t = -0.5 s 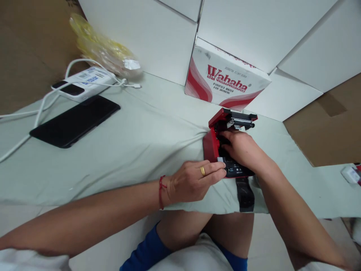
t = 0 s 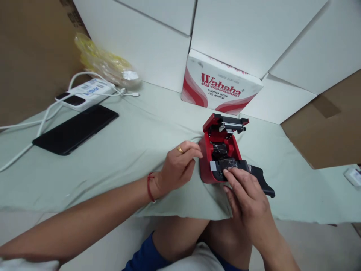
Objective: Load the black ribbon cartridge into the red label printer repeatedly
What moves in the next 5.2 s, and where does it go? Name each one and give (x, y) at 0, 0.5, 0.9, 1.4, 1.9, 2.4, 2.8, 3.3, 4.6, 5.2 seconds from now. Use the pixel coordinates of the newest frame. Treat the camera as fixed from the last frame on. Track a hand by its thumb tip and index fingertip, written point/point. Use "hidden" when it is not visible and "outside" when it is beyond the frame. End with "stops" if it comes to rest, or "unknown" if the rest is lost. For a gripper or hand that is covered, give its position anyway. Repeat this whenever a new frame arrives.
red label printer: (221, 152) (222, 153) (224, 158) (226, 158) (221, 154) stops
glossy black ribbon roll: (222, 153) (226, 157) (233, 171) (236, 172) (228, 162) (220, 151) (298, 192) (283, 195) stops
matte black ribbon roll: (261, 179) (261, 179) (261, 179) (261, 179) (261, 179) (261, 179) (261, 179) (261, 179) (218, 147) (223, 158)
left hand: (190, 157)/(201, 161) (199, 129)/(218, 105) (198, 157)/(218, 152) (195, 164)/(215, 162) (198, 173)/(216, 173) (193, 146)/(180, 153) (192, 145)/(182, 151) unknown
right hand: (229, 188)/(221, 170) (231, 191)/(222, 173) (230, 192)/(224, 174) (229, 192)/(224, 173) (229, 190)/(223, 174) (224, 152)/(217, 146) (301, 190)/(290, 180) (278, 171)/(270, 168) (222, 149)/(214, 144) (237, 195)/(231, 178)

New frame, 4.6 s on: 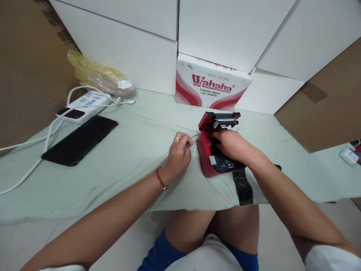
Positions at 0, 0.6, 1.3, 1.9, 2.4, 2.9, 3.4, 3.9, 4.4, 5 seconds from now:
matte black ribbon roll: (216, 143) (221, 152) (222, 153) (228, 160) (228, 162) (221, 152) (224, 143) (267, 165) (258, 163) (258, 163)
left hand: (183, 151)/(192, 148) (182, 148)/(190, 145) (215, 119)/(212, 106) (209, 156)/(218, 149) (195, 168)/(216, 162) (196, 167)/(213, 161) (195, 153)/(184, 161) (193, 150)/(190, 154) (186, 154)/(194, 156) (186, 157)/(192, 162)
right hand: (220, 144)/(212, 140) (237, 184)/(229, 169) (243, 181)/(234, 168) (241, 181)/(232, 167) (242, 182)/(232, 168) (241, 177)/(229, 165) (260, 126)/(255, 122) (291, 150)/(287, 149) (264, 172)/(263, 176) (255, 172)/(246, 167)

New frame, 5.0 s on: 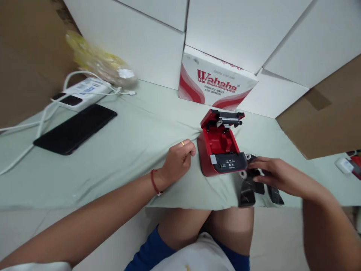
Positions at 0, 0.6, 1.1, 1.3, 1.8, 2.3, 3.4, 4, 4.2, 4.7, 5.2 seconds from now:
glossy black ribbon roll: (274, 193) (274, 193) (274, 193) (274, 193) (274, 193) (274, 193) (274, 193) (274, 193) (274, 193) (274, 193) (269, 175)
glossy black ribbon roll: (247, 184) (220, 150) (218, 148) (221, 149) (224, 150) (230, 160) (222, 150) (229, 152) (291, 173) (238, 188) (238, 188)
left hand: (185, 154)/(191, 159) (185, 156)/(193, 159) (186, 155)/(193, 160) (184, 153)/(191, 159) (199, 111)/(199, 104) (207, 150)/(216, 141) (199, 163)/(212, 163) (190, 137)/(179, 146) (189, 137)/(181, 145) (182, 146)/(187, 150) (186, 133)/(191, 130)
right hand: (253, 173)/(244, 169) (223, 143)/(217, 139) (233, 161)/(224, 154) (231, 183)/(224, 166) (231, 183)/(225, 166) (233, 186)/(227, 168) (234, 159)/(228, 153) (237, 152)/(230, 142) (294, 171)/(278, 154) (254, 160)/(250, 155) (268, 173)/(265, 169)

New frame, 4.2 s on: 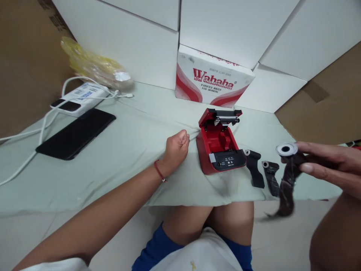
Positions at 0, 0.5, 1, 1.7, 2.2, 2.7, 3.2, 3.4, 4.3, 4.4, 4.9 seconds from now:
glossy black ribbon roll: (271, 174) (271, 174) (269, 169) (215, 138) (205, 140) (222, 143) (235, 153) (238, 154) (231, 147) (226, 145) (247, 146)
glossy black ribbon roll: (290, 166) (239, 184) stops
left hand: (188, 135)/(181, 143) (182, 144)/(187, 147) (185, 131)/(191, 128) (185, 149)/(189, 153) (186, 149)/(190, 153) (192, 124)/(195, 118) (212, 134)/(218, 125) (210, 151)/(220, 145) (196, 159)/(214, 156) (193, 148)/(201, 141) (188, 134)/(177, 142)
right hand: (293, 164)/(277, 147) (255, 155)/(250, 150) (268, 167)/(265, 163) (221, 142)/(216, 133) (220, 144)/(214, 137) (232, 180)/(227, 163) (232, 177)/(228, 161) (233, 177)/(227, 161) (234, 159)/(227, 150) (228, 142)/(221, 138) (251, 147)/(246, 140)

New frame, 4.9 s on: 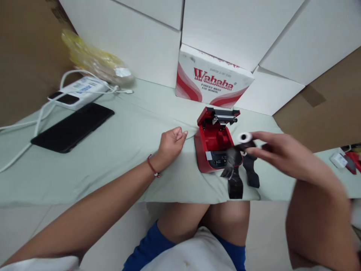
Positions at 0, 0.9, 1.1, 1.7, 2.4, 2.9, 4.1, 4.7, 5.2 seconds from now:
glossy black ribbon roll: (242, 146) (270, 167) stops
matte black ribbon roll: (251, 171) (252, 166) (264, 170) (215, 140) (216, 146) (218, 147) (218, 147) (213, 143) (263, 171)
left hand: (187, 134)/(175, 141) (182, 143)/(186, 146) (182, 144)/(186, 146) (181, 146)/(186, 149) (180, 146)/(187, 149) (209, 106)/(210, 103) (196, 159)/(211, 157) (183, 143)/(181, 144) (185, 135)/(179, 140)
right hand: (248, 149)/(243, 141) (252, 161)/(248, 154) (256, 165)/(252, 154) (221, 142)/(214, 137) (232, 177)/(224, 162) (235, 179)/(226, 165) (236, 175)/(226, 165) (220, 144)/(213, 141) (267, 170)/(259, 166)

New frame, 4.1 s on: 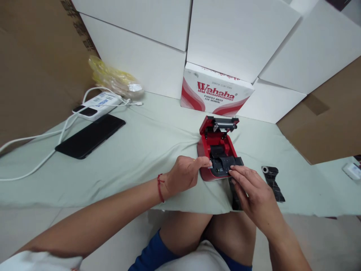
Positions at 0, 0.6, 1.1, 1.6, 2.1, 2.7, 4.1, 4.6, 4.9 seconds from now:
matte black ribbon roll: (219, 154) (215, 150) (266, 180) (258, 184) stops
glossy black ribbon roll: (235, 197) (235, 197) (235, 197) (235, 197) (257, 184) (218, 158) (218, 154) (225, 161) (226, 162)
left hand: (198, 166)/(212, 164) (186, 150)/(184, 151) (188, 142)/(183, 147) (187, 149)/(192, 145) (183, 152)/(190, 153) (187, 159)/(191, 163) (209, 113)/(209, 109) (205, 151)/(215, 147) (206, 151)/(215, 145)
right hand: (237, 183)/(227, 173) (222, 151)/(215, 148) (270, 178)/(261, 175) (262, 167)/(259, 166) (257, 175)/(247, 169) (219, 148)/(212, 142) (226, 187)/(223, 170) (228, 187)/(222, 169) (227, 183)/(221, 168)

